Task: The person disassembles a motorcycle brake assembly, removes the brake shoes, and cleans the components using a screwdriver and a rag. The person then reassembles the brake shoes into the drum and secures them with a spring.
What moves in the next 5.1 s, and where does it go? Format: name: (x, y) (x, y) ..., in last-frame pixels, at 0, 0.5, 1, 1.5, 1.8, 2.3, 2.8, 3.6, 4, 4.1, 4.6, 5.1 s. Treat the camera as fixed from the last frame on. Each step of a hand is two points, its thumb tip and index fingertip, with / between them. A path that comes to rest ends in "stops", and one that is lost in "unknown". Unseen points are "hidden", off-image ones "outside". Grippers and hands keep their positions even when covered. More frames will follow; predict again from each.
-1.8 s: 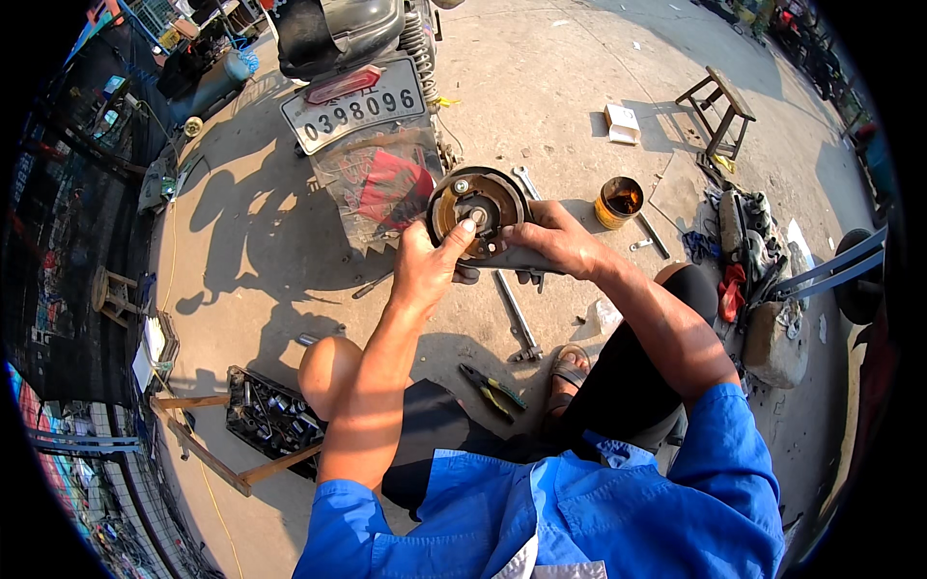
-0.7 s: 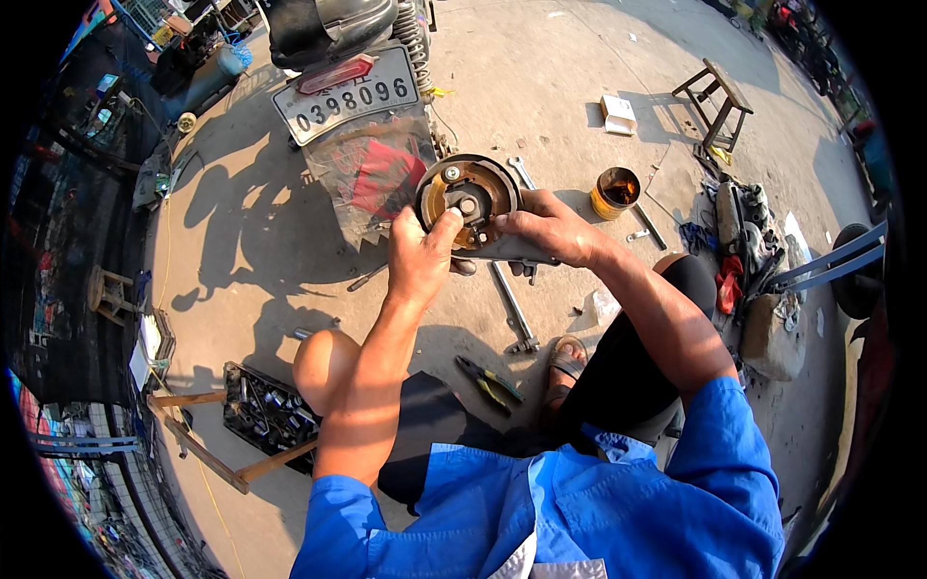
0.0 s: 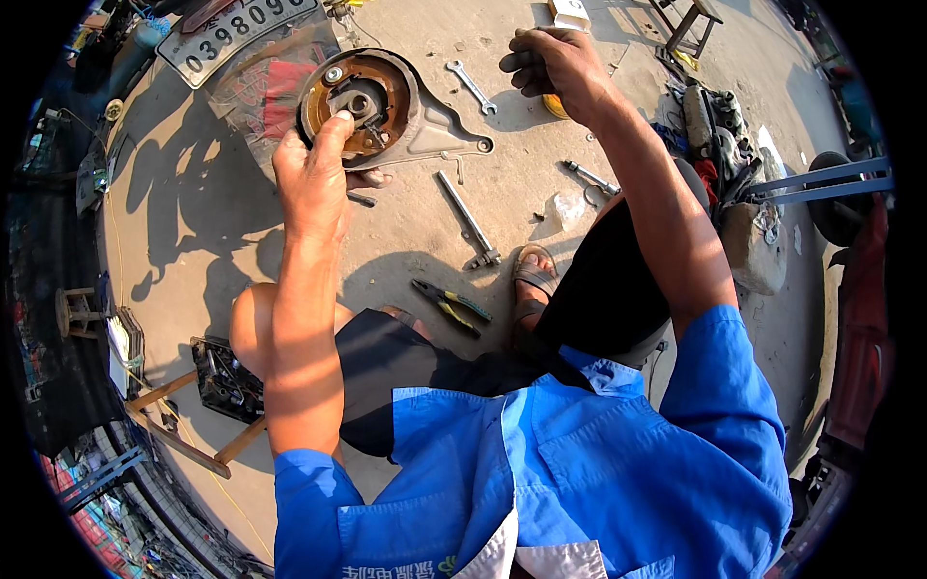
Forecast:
small metal spacer bushing: (537, 217) (537, 217) (512, 169) (485, 122) (468, 96) (458, 99) (456, 116) (476, 103) (477, 94) (477, 95) (482, 94) (474, 100)
right hand: (518, 34)/(506, 50) (543, 206)/(543, 204) (543, 226)/(540, 220) (496, 81)/(506, 83) (482, 78)/(469, 81) (476, 91)/(457, 83) (458, 117)/(450, 106) (505, 87)/(464, 71) (513, 78)/(465, 73) (514, 79)/(470, 77) (516, 77)/(485, 83) (515, 72)/(484, 80)

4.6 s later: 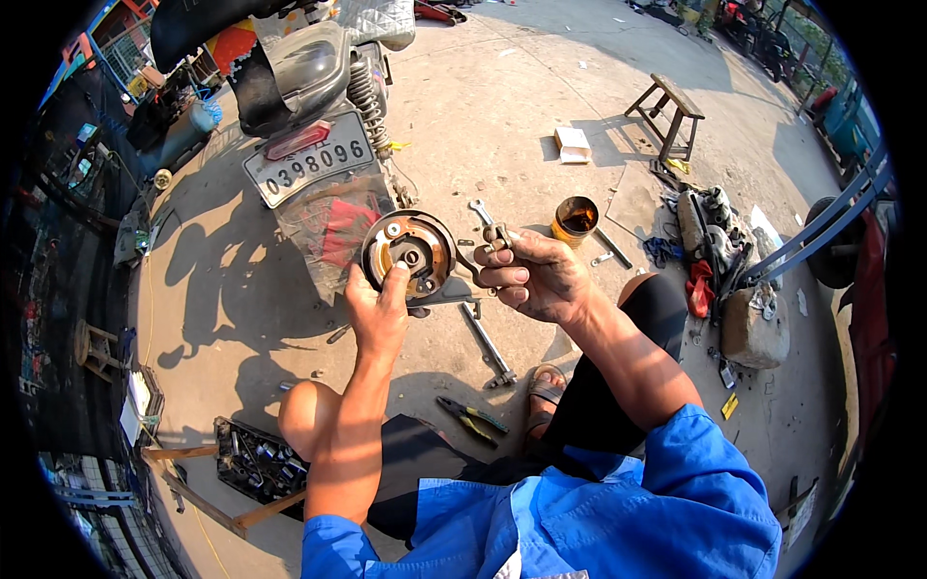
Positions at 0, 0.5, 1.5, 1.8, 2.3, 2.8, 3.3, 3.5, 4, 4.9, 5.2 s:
right hand: (520, 234)/(498, 240) (519, 232)/(497, 239) (503, 243)/(469, 241) (504, 247)/(469, 239) (502, 249)/(468, 236) (502, 250)/(469, 234) (510, 244)/(476, 236) stops

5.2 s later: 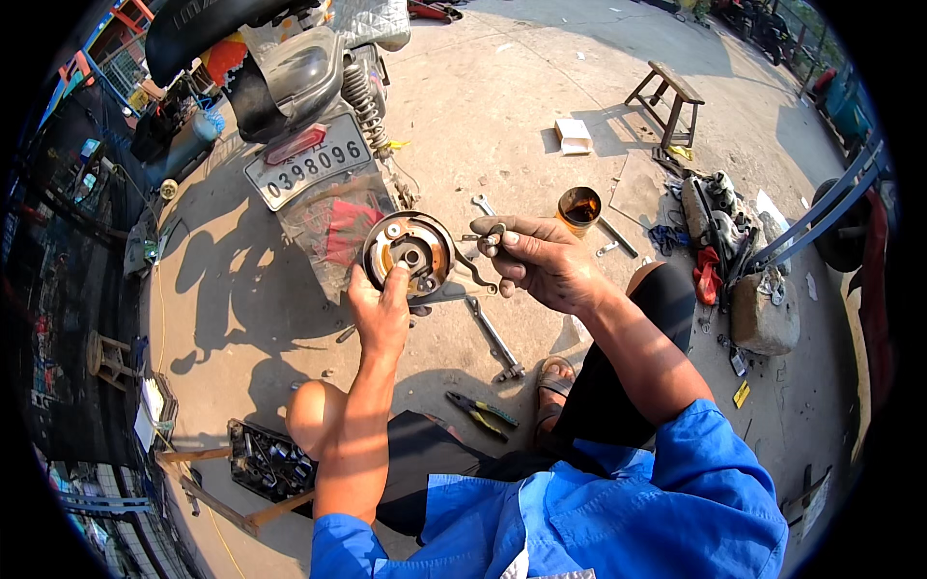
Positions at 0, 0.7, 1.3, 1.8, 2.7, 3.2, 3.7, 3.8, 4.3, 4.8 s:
round drum brake plate with shoes: (410, 255) (410, 254) (409, 255) (419, 261) (462, 337) stops
left hand: (400, 267)/(393, 251) (401, 266)/(394, 246) (399, 265)/(393, 250) (410, 267)/(410, 255) (402, 267)/(389, 272) (411, 269)/(394, 271) (418, 272)/(399, 272) unknown
right hand: (510, 236)/(475, 225) (507, 238)/(481, 228) (521, 217)/(505, 229) (472, 276)/(473, 287) (491, 334)/(494, 338) (497, 341)/(502, 334) (512, 333)/(516, 329) (516, 331)/(520, 329) (514, 303)/(516, 302) (493, 200)/(500, 198)

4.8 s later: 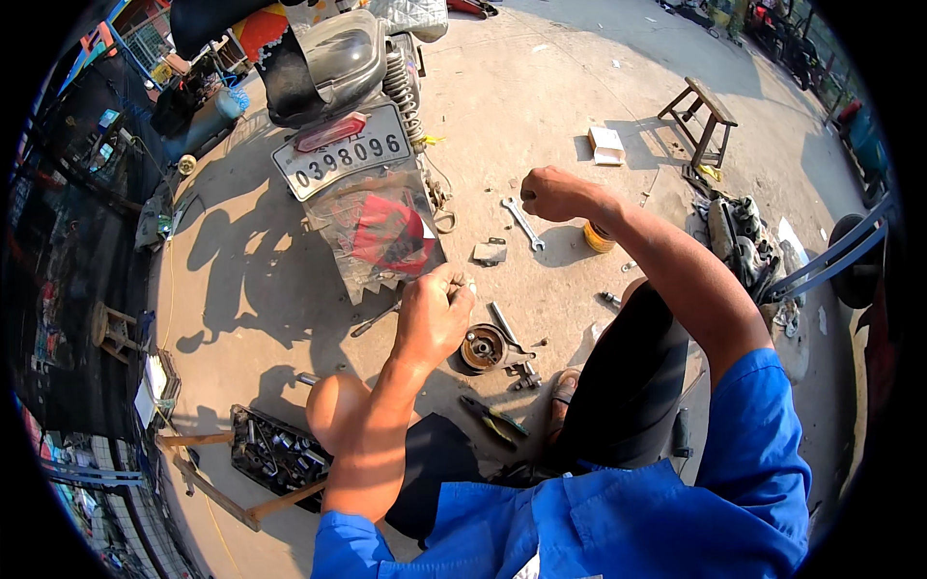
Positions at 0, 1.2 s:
left hand: (469, 288)/(465, 287) (509, 433)/(504, 424)
right hand: (530, 208)/(537, 207) (567, 323)/(567, 316)

